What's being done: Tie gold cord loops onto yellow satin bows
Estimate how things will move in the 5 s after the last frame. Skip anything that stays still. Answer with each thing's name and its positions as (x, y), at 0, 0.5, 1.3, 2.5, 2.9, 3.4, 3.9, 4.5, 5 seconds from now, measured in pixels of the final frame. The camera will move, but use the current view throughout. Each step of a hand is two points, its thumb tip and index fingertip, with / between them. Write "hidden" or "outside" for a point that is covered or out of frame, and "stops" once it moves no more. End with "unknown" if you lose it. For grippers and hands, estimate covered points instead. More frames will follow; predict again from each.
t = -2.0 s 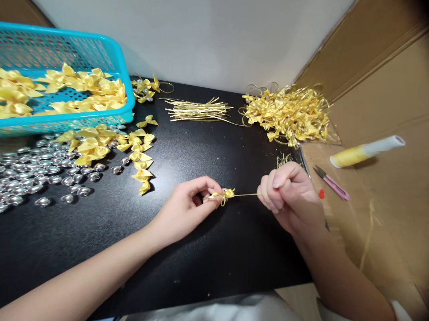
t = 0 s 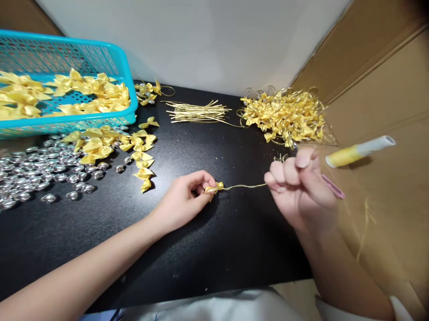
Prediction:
yellow satin bow with silver bell and gold cord: (215, 188) (216, 187) (217, 191) (215, 190) (216, 191) (216, 185) (222, 182) (222, 187) (222, 190)
needle with gold thread: (248, 186) (255, 187) (259, 183) (255, 194) (259, 188) (237, 211) (216, 211) (219, 210) (220, 211)
left hand: (215, 193)/(215, 193) (215, 193)/(215, 192) (218, 194)/(219, 193) (217, 194)/(216, 192) (216, 195)/(213, 193) (218, 188)/(213, 188) (214, 193)/(215, 192) (215, 196)/(213, 200) (213, 200)/(216, 204)
right hand: (304, 161)/(305, 176) (335, 165)/(337, 183) (343, 159)/(348, 175) (334, 172)/(344, 195) (341, 163)/(346, 178) (297, 227)/(294, 262) (220, 199)/(224, 196) (229, 190)/(231, 204) (226, 194)/(229, 204)

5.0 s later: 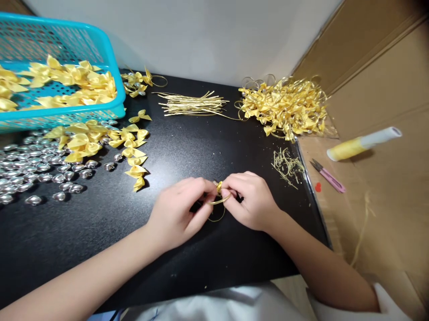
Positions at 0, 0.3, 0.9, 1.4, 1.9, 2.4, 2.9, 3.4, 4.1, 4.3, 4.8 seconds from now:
yellow satin bow with silver bell and gold cord: (219, 187) (216, 191) (217, 187) (215, 192) (215, 190) (212, 185) (204, 174) (206, 178) (206, 173) (205, 171) (201, 164)
needle with gold thread: (217, 209) (216, 210) (215, 213) (215, 215) (215, 215) (213, 213) (216, 203) (231, 191) (226, 218) (232, 216) (238, 207)
left hand: (209, 198)/(212, 203) (215, 197)/(211, 198) (216, 186)/(206, 184) (215, 191)/(209, 193) (213, 192)/(209, 193) (210, 186)/(210, 180) (200, 179)/(201, 183) (206, 180)/(210, 182) (209, 177)/(209, 175) (209, 178)/(208, 173) (212, 177)/(202, 160)
right hand: (223, 192)/(227, 201) (221, 196)/(230, 209) (220, 186)/(226, 199) (221, 196)/(219, 211) (221, 192)/(221, 207) (211, 198)/(218, 202) (217, 213)/(232, 225) (241, 197)/(253, 214) (233, 231)/(248, 243) (244, 238)/(257, 249) (295, 179)/(296, 180)

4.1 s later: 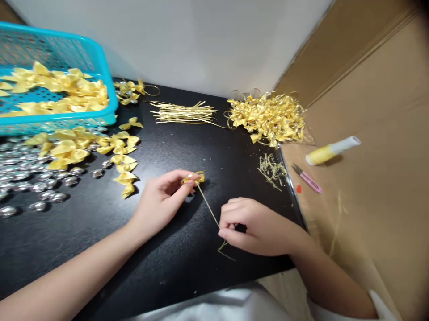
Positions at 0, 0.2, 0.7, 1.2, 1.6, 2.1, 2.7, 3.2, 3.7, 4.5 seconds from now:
yellow satin bow with silver bell and gold cord: (196, 178) (195, 176) (192, 170) (196, 173) (200, 179) (202, 178) (202, 176) (202, 175) (201, 174) (203, 179)
pink thread snips: (307, 178) (307, 178) (307, 178) (306, 175) (239, 189) (222, 186) (220, 183) (221, 185) (301, 179) (300, 185)
needle with gold thread: (216, 221) (221, 220) (226, 209) (224, 208) (224, 208) (224, 208) (224, 208) (218, 209) stops
left hand: (200, 182)/(199, 180) (199, 183)/(198, 178) (202, 182)/(193, 166) (205, 188)/(199, 171) (209, 194)/(204, 178) (209, 195)/(206, 176) (208, 194)/(206, 174) (209, 195)/(207, 174) (206, 195)/(205, 171) (199, 183)/(201, 170)
right hand: (222, 233)/(236, 244) (233, 240)/(245, 249) (278, 183)/(280, 184) (302, 174)/(302, 179) (244, 186)/(245, 194) (223, 189)/(225, 189) (220, 182)/(223, 188) (224, 185)/(227, 189) (295, 179)/(296, 177) (211, 171)/(207, 173)

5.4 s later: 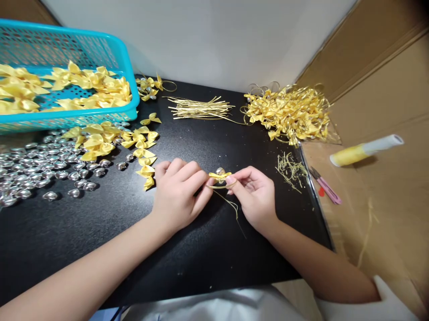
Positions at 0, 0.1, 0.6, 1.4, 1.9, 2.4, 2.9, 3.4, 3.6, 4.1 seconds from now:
yellow satin bow with silver bell and gold cord: (220, 177) (218, 179) (212, 183) (205, 185) (221, 205) (225, 204) (222, 205) (219, 197) (221, 186) (225, 183)
left hand: (211, 178)/(203, 189) (206, 176)/(200, 189) (204, 177)/(201, 189) (202, 166)/(200, 181) (217, 197)/(216, 200) (212, 182)/(190, 201) (217, 194)/(210, 211) (210, 182)/(204, 200) (210, 180)/(207, 197) (211, 180)/(206, 196)
right hand: (227, 178)/(231, 183) (231, 176)/(234, 180) (229, 177)/(233, 179) (224, 190)/(224, 168) (221, 196)/(224, 207) (231, 192)/(233, 207) (225, 197)/(225, 205) (236, 183)/(229, 179) (306, 171)/(307, 166) (319, 180)/(321, 184)

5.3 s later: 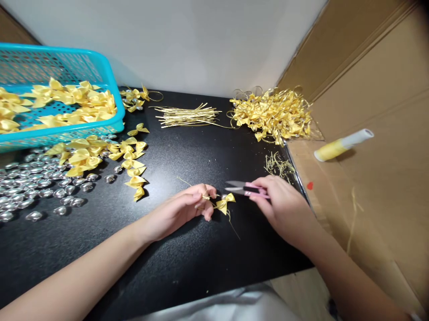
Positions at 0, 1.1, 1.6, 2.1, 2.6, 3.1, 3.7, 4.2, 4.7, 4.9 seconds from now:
yellow satin bow with silver bell and gold cord: (224, 202) (219, 206) (223, 203) (220, 205) (220, 193) (228, 181) (233, 173) (208, 198) (215, 199) (212, 198)
pink thread snips: (249, 189) (317, 177) stops
left hand: (203, 194)/(203, 208) (209, 198)/(205, 217) (208, 193)/(201, 210) (203, 191)/(196, 213) (221, 199)/(220, 187) (221, 218)/(222, 195) (202, 191)/(209, 182) (218, 201)/(217, 190) (210, 204)/(203, 204) (207, 202)/(211, 197)
right hand: (255, 190)/(253, 190) (219, 198)/(213, 197) (284, 158)/(284, 162) (225, 198)/(226, 199) (227, 187)/(226, 193) (235, 178)/(233, 184) (242, 170)/(242, 175) (222, 194)/(219, 200) (218, 200)/(206, 193) (219, 198)/(216, 195)

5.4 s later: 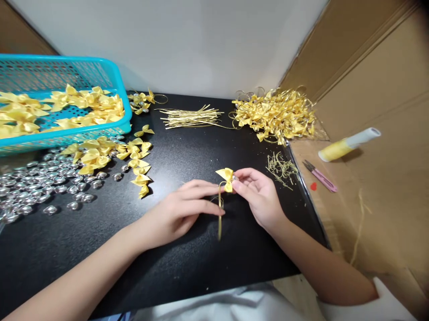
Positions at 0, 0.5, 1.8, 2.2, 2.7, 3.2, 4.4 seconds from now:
yellow satin bow with silver bell and gold cord: (227, 179) (215, 197) (213, 194) (211, 191) (214, 192) (213, 195) (213, 202)
pink thread snips: (320, 177) (320, 177) (320, 177) (320, 177) (320, 177) (321, 174) (241, 198)
left hand: (201, 203)/(221, 211) (215, 199)/(215, 194) (213, 198)/(213, 195) (216, 201)/(214, 195) (214, 204)/(221, 203) (215, 194)/(215, 193) (217, 199)/(221, 194)
right hand: (231, 183)/(233, 178) (218, 199)/(216, 194) (222, 198)/(220, 198) (218, 198)/(219, 198) (221, 208)/(218, 210) (316, 176)/(325, 174) (240, 200)/(245, 203)

